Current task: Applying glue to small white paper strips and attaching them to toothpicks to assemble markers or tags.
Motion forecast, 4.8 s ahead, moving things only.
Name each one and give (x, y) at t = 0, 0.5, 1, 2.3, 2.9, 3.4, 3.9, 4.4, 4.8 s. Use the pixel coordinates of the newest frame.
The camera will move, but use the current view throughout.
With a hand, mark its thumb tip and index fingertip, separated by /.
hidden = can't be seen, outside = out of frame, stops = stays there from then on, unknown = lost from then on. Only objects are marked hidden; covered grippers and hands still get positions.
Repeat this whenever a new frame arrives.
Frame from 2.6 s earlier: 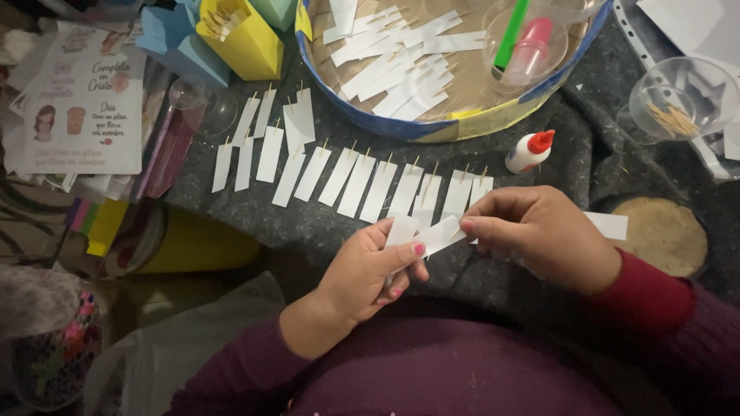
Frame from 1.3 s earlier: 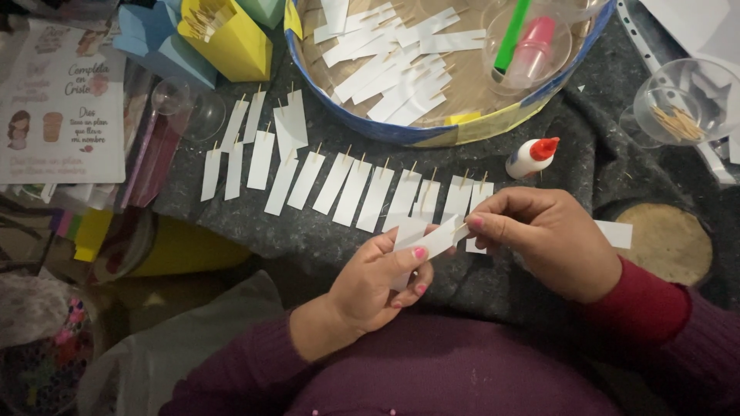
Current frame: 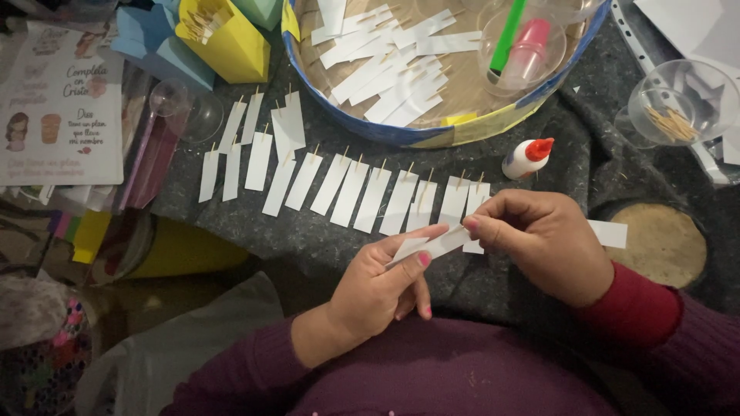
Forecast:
small white paper strip: (441, 244) (442, 243) (436, 237) (424, 237) (426, 244) (429, 249) (428, 247) (420, 237) (420, 237)
small white paper strip: (408, 248) (410, 246) (404, 238) (387, 241) stops
short wooden toothpick: (460, 229) (459, 227) (463, 216) (443, 222) (441, 236) (453, 238) (457, 250) (458, 263) (458, 263)
left hand: (424, 254)/(449, 229) (426, 254)/(449, 228) (422, 252)/(442, 222) (404, 251)/(420, 245) (409, 256)/(424, 249) (411, 260)/(421, 254) (410, 259)/(423, 250) (404, 249)/(418, 244) (403, 252)/(418, 244)
right hand: (473, 227)/(473, 236) (472, 226)/(476, 238) (484, 215)/(479, 221) (469, 242)/(456, 223) (462, 244)/(454, 241) (469, 237)/(466, 245) (467, 232)/(464, 242) (480, 239)/(475, 231) (536, 158)/(584, 128)

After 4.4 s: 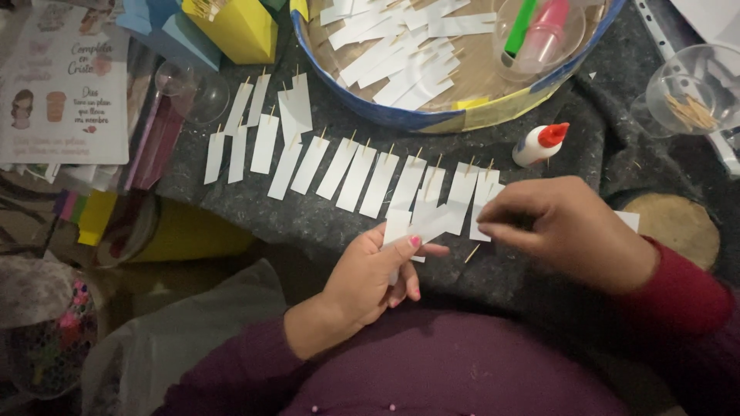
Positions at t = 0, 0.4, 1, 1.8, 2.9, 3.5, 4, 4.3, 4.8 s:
white glue bottle with red cap: (539, 144) (539, 144) (545, 146) (492, 222) (496, 224) (496, 225) (493, 225) (497, 224) (613, 138)
small white paper strip: (395, 230) (396, 231) (397, 237) (400, 238) (406, 238) (406, 238) (408, 239) (408, 238) (399, 239)
left hand: (414, 238)/(428, 233) (413, 240)/(427, 234) (408, 239)/(427, 209) (412, 246)/(429, 206) (419, 249)/(437, 210) (421, 247)/(438, 207) (421, 250)/(439, 208) (421, 250)/(439, 208) (415, 246)/(425, 206)
right hand: (492, 230)/(487, 222) (555, 147)/(606, 118) (529, 181)/(537, 138) (475, 239)/(495, 202) (478, 240)/(498, 206) (481, 238)/(500, 203) (482, 238)/(498, 206) (480, 236)/(498, 206) (601, 167)/(615, 127)

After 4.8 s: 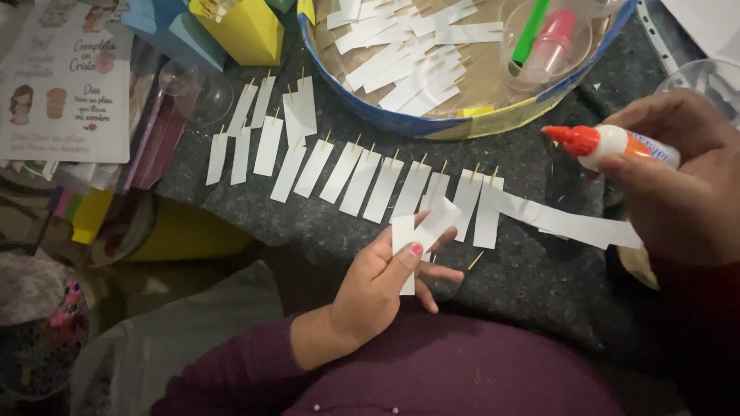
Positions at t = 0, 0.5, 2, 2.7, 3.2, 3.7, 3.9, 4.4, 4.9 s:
white glue bottle with red cap: (619, 147) (573, 189) (518, 215) (616, 144) (546, 156) (534, 145) stops
small white paper strip: (434, 225) (437, 228) (443, 234) (437, 226) (392, 229) (403, 230) (412, 231) (418, 239) (421, 238)
small white paper strip: (402, 243) (407, 256) (415, 258) (404, 249) (357, 233) (368, 235) (377, 236) (382, 240) (387, 242)
short wooden toothpick: (475, 260) (475, 260) (475, 260) (475, 260) (475, 260) (475, 260) (475, 260) (463, 241) (450, 222)
left hand: (419, 250)/(429, 211) (419, 245)/(445, 233) (429, 249)/(456, 234) (418, 247)/(444, 234) (377, 242)/(393, 252) (386, 246)/(387, 266) (392, 248)/(398, 266) (398, 255)/(403, 269) (401, 252)/(417, 259)
right hand: (605, 176)/(620, 136) (545, 223)/(561, 176) (495, 239)/(512, 202) (601, 172)/(622, 129) (547, 183)/(547, 141) (566, 191)/(570, 169) (518, 282)/(488, 257) (489, 278)/(489, 270) (474, 225)/(467, 221)

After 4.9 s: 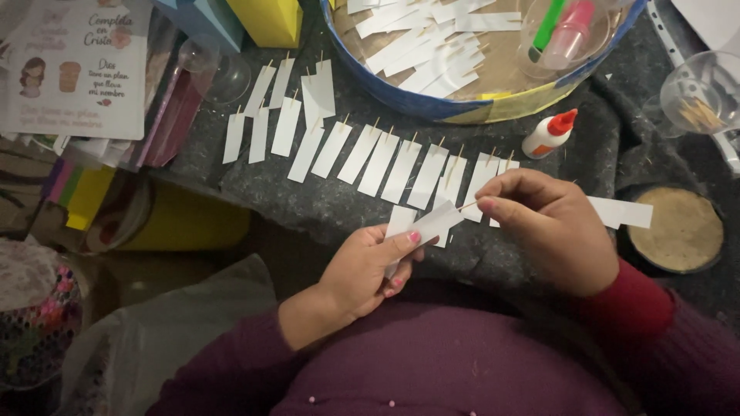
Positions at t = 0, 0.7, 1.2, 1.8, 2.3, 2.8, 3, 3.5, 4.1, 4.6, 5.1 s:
white glue bottle with red cap: (548, 135) (548, 135) (548, 135) (548, 135) (548, 135) (548, 135) (548, 135) (548, 135) (548, 135) (548, 132) (595, 137)
small white paper strip: (434, 223) (435, 226) (433, 224) (395, 207) (401, 214) (399, 196) (392, 197) (396, 195) stops
small white paper strip: (399, 226) (401, 229) (399, 228) (367, 218) (375, 225) (354, 240) (350, 240) (358, 240) (378, 238) (445, 236) (457, 222)
short wooden toothpick: (467, 206) (456, 211) (454, 208) (411, 188) (421, 190) hidden hidden hidden (413, 163) stops
left hand: (414, 236)/(428, 244) (415, 240)/(425, 246) (413, 239)/(427, 244) (381, 222)/(399, 225) (391, 222)/(394, 234) (367, 233)/(378, 237) (362, 237)/(374, 236) (370, 241)/(382, 239) (382, 233)/(414, 226) (455, 223)/(484, 223) (461, 224)/(486, 205)
right hand: (490, 209)/(482, 206) (476, 209)/(470, 212) (476, 210)/(469, 200) (470, 222)/(467, 223) (419, 205)/(421, 217) (422, 181)/(427, 190) (417, 180)/(422, 184) (417, 176)/(427, 171) (532, 159)/(529, 155) (541, 160)/(565, 128) (581, 175)/(583, 112)

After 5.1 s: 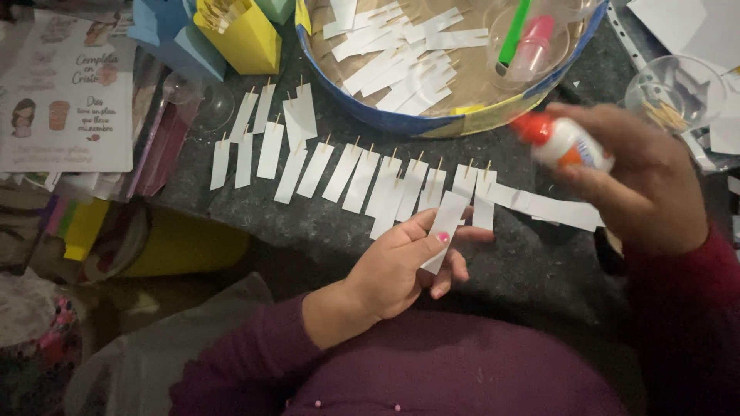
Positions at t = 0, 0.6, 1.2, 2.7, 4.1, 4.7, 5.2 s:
white glue bottle with red cap: (567, 143) (520, 206) (526, 206) (528, 144) (540, 147) stops
small white paper strip: (443, 232) (449, 233) (453, 232) (446, 244) (454, 237) (458, 233) (468, 243)
short wooden toothpick: hidden hidden hidden hidden hidden (609, 149) (496, 216)
left hand: (447, 235)/(470, 214) (453, 229)/(473, 206) (453, 235)/(470, 194) (450, 237)/(471, 237) (457, 230)/(477, 232) (459, 230)/(483, 216) (468, 240)/(491, 228)
right hand: (557, 181)/(553, 121) (502, 224)/(514, 191) (504, 221)/(518, 195) (515, 168)/(533, 133) (665, 93)/(681, 93) (630, 150)/(626, 150) (530, 224)/(511, 211)

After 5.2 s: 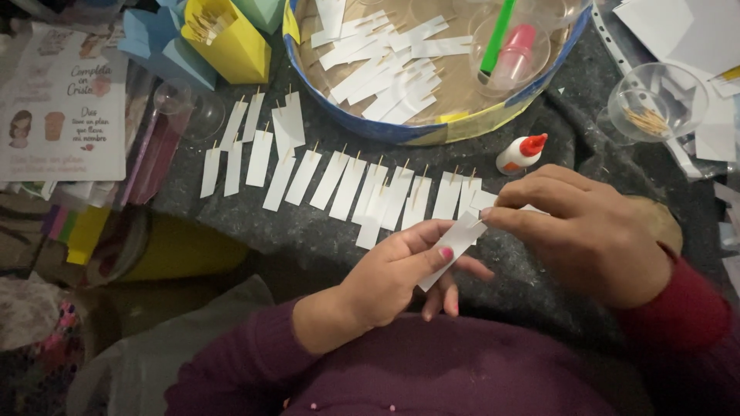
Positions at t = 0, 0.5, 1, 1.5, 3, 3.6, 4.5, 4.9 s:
small white paper strip: (450, 250) (452, 250) (448, 248) (453, 254) (341, 224) (355, 207) (357, 197) (361, 196)
short wooden toothpick: (475, 223) (472, 224) (472, 216) (477, 226) (355, 194) (365, 179) hidden hidden
left hand: (448, 246)/(473, 235) (448, 246)/(474, 237) (446, 246)/(471, 233) (451, 251)/(474, 246) (334, 224)/(340, 209) (347, 212)/(339, 200) (337, 189)/(360, 172) (339, 189)/(363, 172)
right hand: (509, 230)/(488, 218) (507, 223)/(484, 213) (512, 213)/(508, 195) (493, 224)/(487, 232) (511, 221)/(498, 209) (506, 227)/(494, 218) (500, 223)/(491, 219) (499, 224)/(490, 219)

